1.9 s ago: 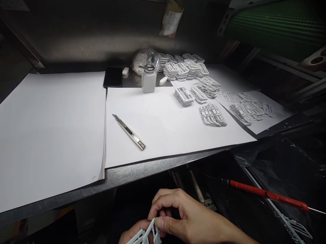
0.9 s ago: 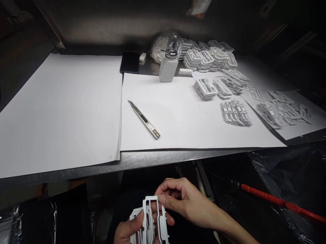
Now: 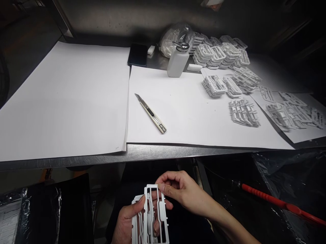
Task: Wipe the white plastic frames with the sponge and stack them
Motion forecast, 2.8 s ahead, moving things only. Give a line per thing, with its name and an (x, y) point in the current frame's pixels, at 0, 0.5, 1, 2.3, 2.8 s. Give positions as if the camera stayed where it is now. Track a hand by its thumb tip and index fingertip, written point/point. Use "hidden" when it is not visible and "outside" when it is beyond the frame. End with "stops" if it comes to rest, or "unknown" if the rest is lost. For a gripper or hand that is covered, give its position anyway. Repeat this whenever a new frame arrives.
bunch of white plastic frames: (151, 217) (149, 216) (146, 218) (141, 216) (140, 207)
left hand: (147, 194)/(161, 194) (146, 190)/(158, 192) (139, 182)/(158, 189) (138, 179)/(147, 191) (136, 178)/(141, 182)
right hand: (155, 184)/(155, 191) (151, 182)/(152, 189) (146, 183)/(154, 193) (143, 195)/(144, 185) (144, 232)/(137, 196)

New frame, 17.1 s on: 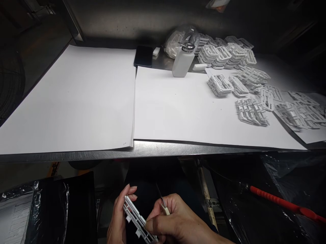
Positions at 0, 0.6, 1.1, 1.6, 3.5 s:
utility knife: (165, 207) (168, 207) (169, 217) (173, 213) (176, 216)
right hand: (149, 229)/(154, 233) (150, 230)/(154, 235) (155, 216)/(163, 232) (152, 226)/(160, 231) (155, 231)/(166, 239)

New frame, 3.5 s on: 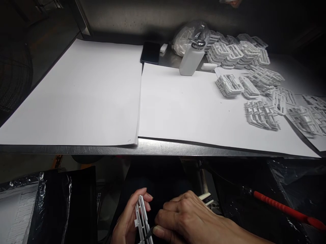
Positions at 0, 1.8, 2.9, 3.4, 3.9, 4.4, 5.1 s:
utility knife: (178, 216) (165, 199) (184, 225) (184, 225) (183, 225) (186, 219) (169, 224)
white plastic frame: hidden (150, 214) (148, 219) stops
right hand: (157, 229)/(167, 237) (147, 200)/(155, 212) (165, 239)/(169, 238) (163, 238)/(167, 238) (163, 238)/(164, 237) (172, 229)/(165, 229) (161, 231)/outside

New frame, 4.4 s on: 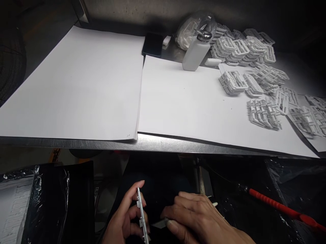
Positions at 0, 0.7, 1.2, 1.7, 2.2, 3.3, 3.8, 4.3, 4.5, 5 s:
utility knife: (183, 215) (167, 219) (168, 223) (178, 207) (210, 167) (193, 122) stops
white plastic frame: (143, 216) (145, 216) (144, 215) (145, 213) (146, 210) hidden (162, 199) (162, 220) (160, 220) (156, 221)
left hand: (157, 238)/(141, 182) (155, 236)/(146, 181) (153, 238)/(146, 179) (161, 240)/(143, 179) (156, 226)/(143, 178) unknown
right hand: (170, 225)/(163, 225) (159, 227)/(151, 240) (165, 235)/(155, 239) (170, 216)/(171, 229) (191, 167)/(188, 165) (263, 79)/(257, 71) (171, 212)/(155, 217) (165, 232)/(157, 228) (165, 233)/(156, 227) (165, 228)/(156, 231)

